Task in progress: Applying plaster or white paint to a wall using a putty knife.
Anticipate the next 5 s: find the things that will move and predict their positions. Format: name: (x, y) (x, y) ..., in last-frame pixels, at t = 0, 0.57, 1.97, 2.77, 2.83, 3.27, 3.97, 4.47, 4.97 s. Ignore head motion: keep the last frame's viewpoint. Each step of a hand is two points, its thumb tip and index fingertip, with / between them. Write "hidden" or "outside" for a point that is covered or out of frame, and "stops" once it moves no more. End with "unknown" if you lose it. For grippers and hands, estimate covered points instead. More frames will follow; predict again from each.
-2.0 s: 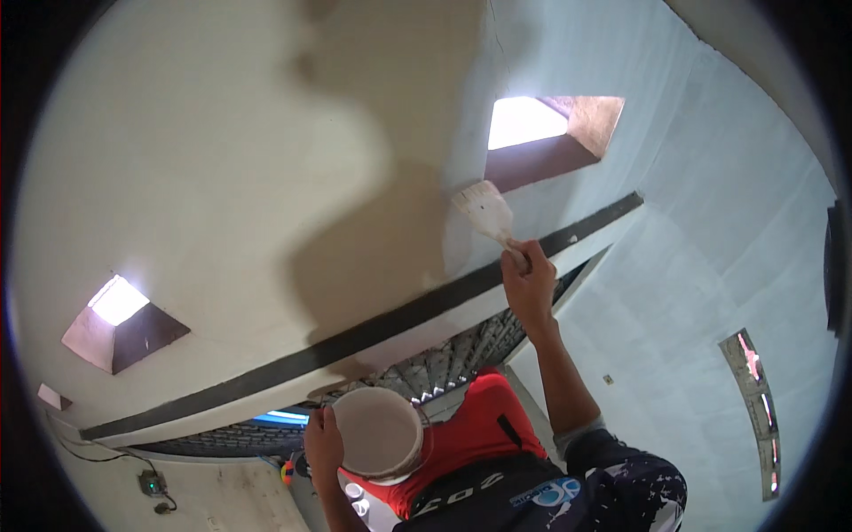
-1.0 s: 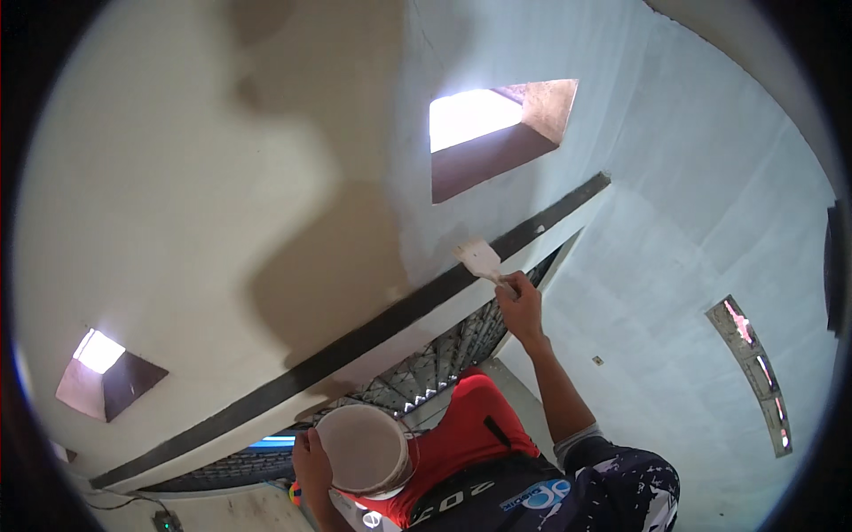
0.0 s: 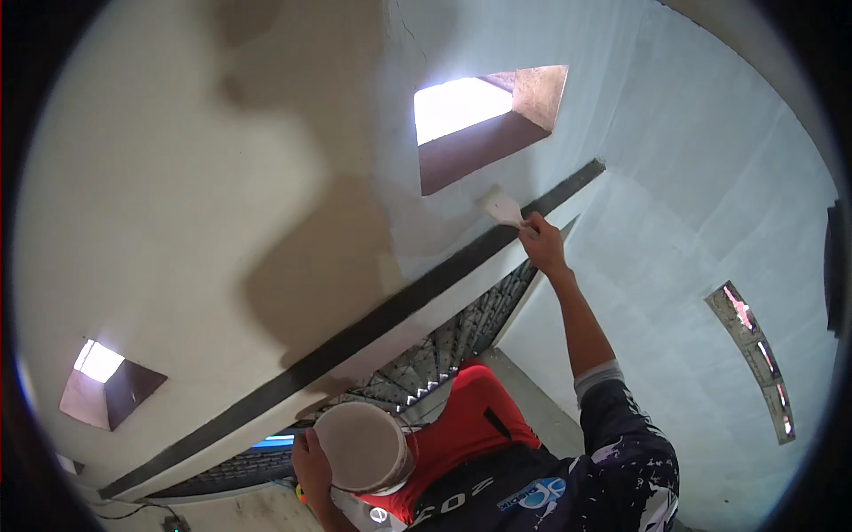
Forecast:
wide white paintbrush: (506, 210) (511, 210) (448, 275) (381, 381) (375, 401) (371, 448) (369, 450) (367, 452) (378, 429)
right hand: (523, 226)/(528, 221) (529, 225)/(535, 220) (476, 293)/(479, 287) (424, 365)/(414, 353) (417, 383)/(405, 372) (381, 438)/(372, 441) (384, 448)/(381, 444) (374, 444)/(362, 445) (394, 406)/(393, 399)

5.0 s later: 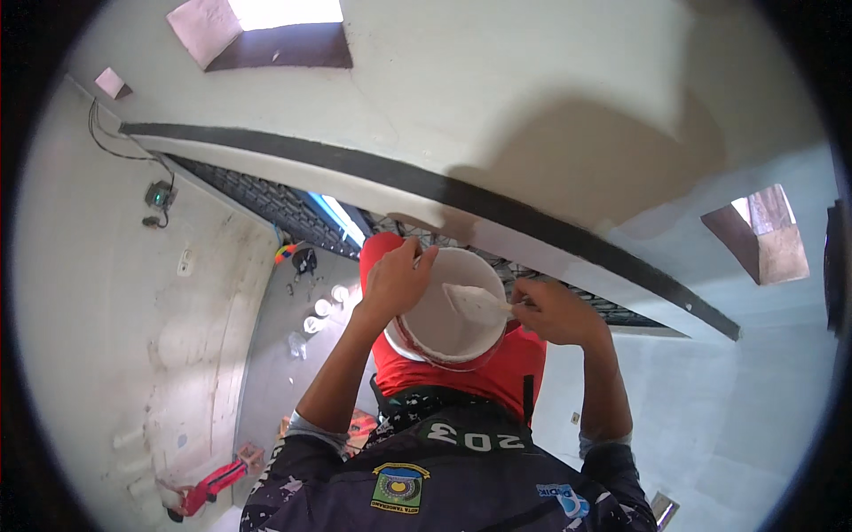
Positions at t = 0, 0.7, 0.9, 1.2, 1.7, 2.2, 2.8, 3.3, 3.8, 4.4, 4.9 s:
wide white paintbrush: (479, 306) (537, 282) (665, 238) hidden hidden hidden hidden hidden hidden (711, 207) hidden
white paint bucket: (447, 307) (439, 305) (447, 304) (440, 297) (435, 294) (438, 297) stops
right hand: (517, 307)/(519, 300) (557, 319)/(551, 313) (670, 299)/(670, 286) unknown

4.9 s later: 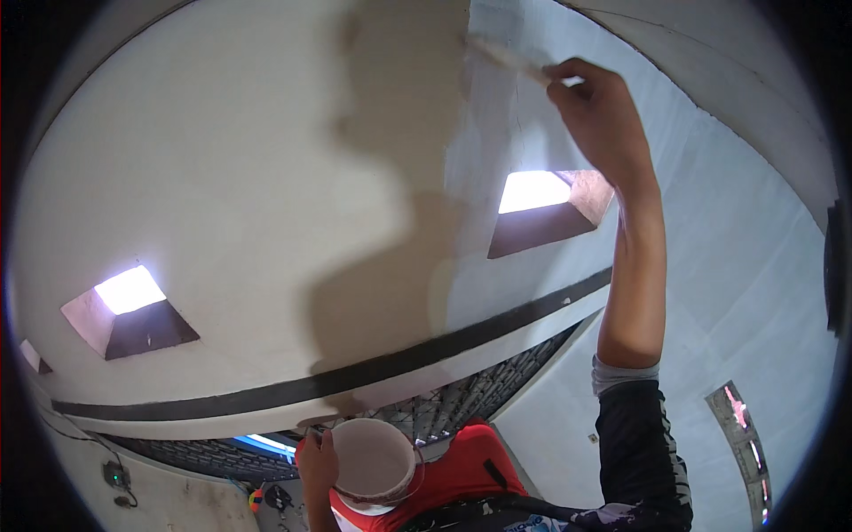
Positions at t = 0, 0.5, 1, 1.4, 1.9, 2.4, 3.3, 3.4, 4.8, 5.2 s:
wide white paintbrush: (511, 60) (470, 274) (531, 78) (483, 224) (509, 150) (502, 204) (466, 291) (464, 302) (496, 227) (465, 338)
right hand: (554, 88)/(550, 82) (495, 292)/(494, 275) (565, 113)/(562, 98) (508, 261)/(509, 249) (546, 175)/(543, 163) (523, 236)/(521, 224) (479, 321)/(479, 308) (479, 327)/(479, 316) (503, 280)/(505, 261) (474, 352)/(474, 339)

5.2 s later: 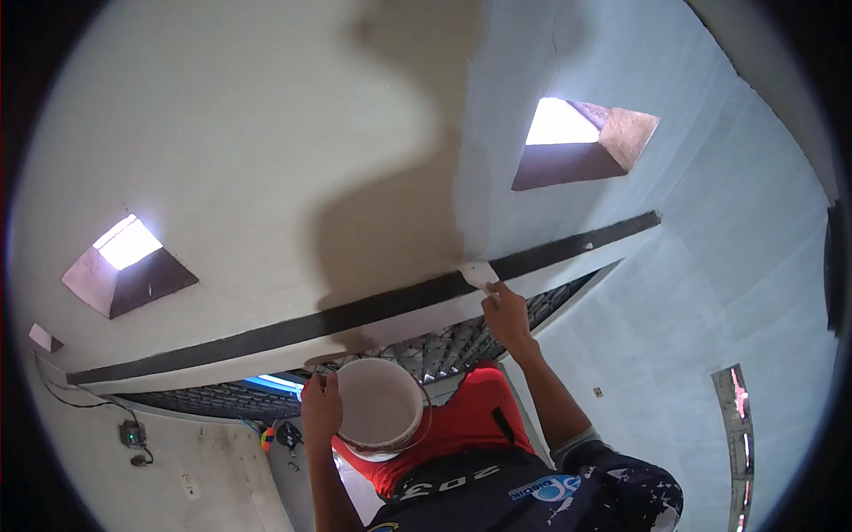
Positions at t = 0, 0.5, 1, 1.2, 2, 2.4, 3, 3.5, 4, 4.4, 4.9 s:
wide white paintbrush: (481, 277) (489, 213) (481, 246) (505, 206) (479, 253) (475, 262) (475, 277) (481, 272) (485, 280) (489, 282) (471, 278)
right hand: (489, 292)/(491, 278) (499, 253)/(499, 234) (494, 266)/(496, 253) (506, 249)/(509, 230) (493, 272)/(495, 258) (482, 287)/(483, 275) (486, 286)/(487, 277) (488, 293)/(490, 282) (500, 293)/(502, 285) (514, 301)/(517, 288) (487, 288)/(488, 278)

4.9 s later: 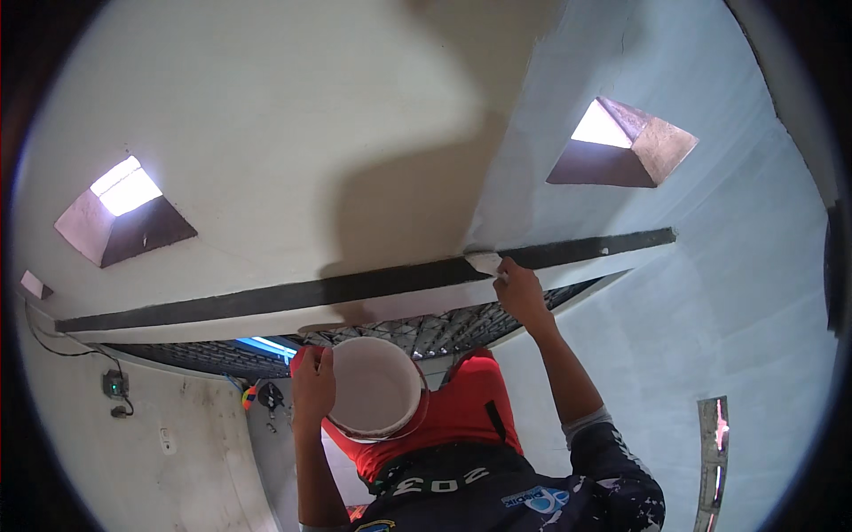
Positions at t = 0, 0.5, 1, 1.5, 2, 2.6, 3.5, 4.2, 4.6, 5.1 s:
wide white paintbrush: (486, 263) (493, 263) (491, 265) (488, 258) (589, 154) (518, 219) (515, 205) (558, 148) (541, 200) (519, 251)
right hand: (501, 276)/(503, 267) (502, 275)/(506, 266) (501, 277)/(504, 269) (499, 273)/(503, 267) (608, 196)/(612, 175) (514, 255)/(523, 238) (515, 242)/(523, 227) (558, 190)/(565, 185) (545, 243)/(552, 237) (523, 278)/(529, 272)

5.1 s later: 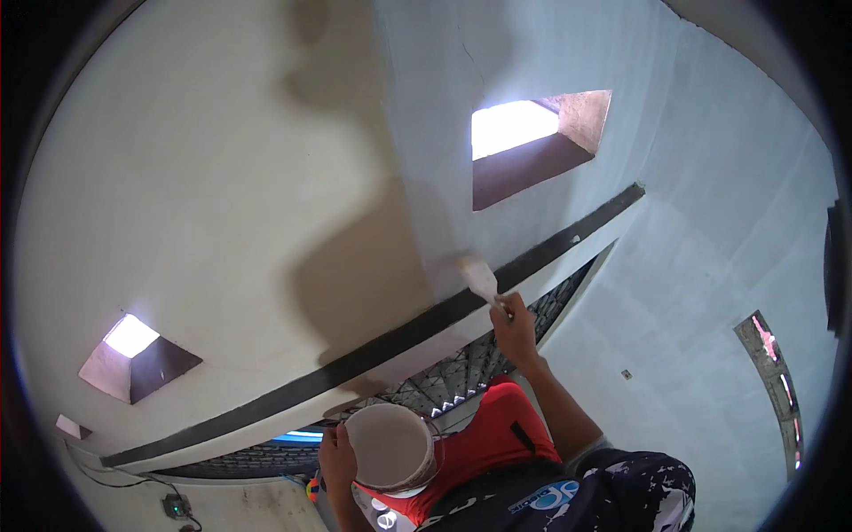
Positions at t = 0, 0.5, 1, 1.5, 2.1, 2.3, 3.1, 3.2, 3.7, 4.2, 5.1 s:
wide white paintbrush: (481, 281) (468, 213) (468, 86) (494, 194) (464, 168) (465, 208) (489, 295) (490, 284) (439, 169) (458, 255) (472, 282)
right hand: (494, 303)/(499, 296) (487, 238)/(494, 225) (497, 141)/(506, 128) (498, 242)/(518, 223) (484, 226)/(492, 202) (481, 254)/(489, 233) (510, 316)/(506, 337) (510, 309)/(504, 324) (442, 216)/(449, 201) (470, 287)/(477, 278) (480, 308)/(486, 297)

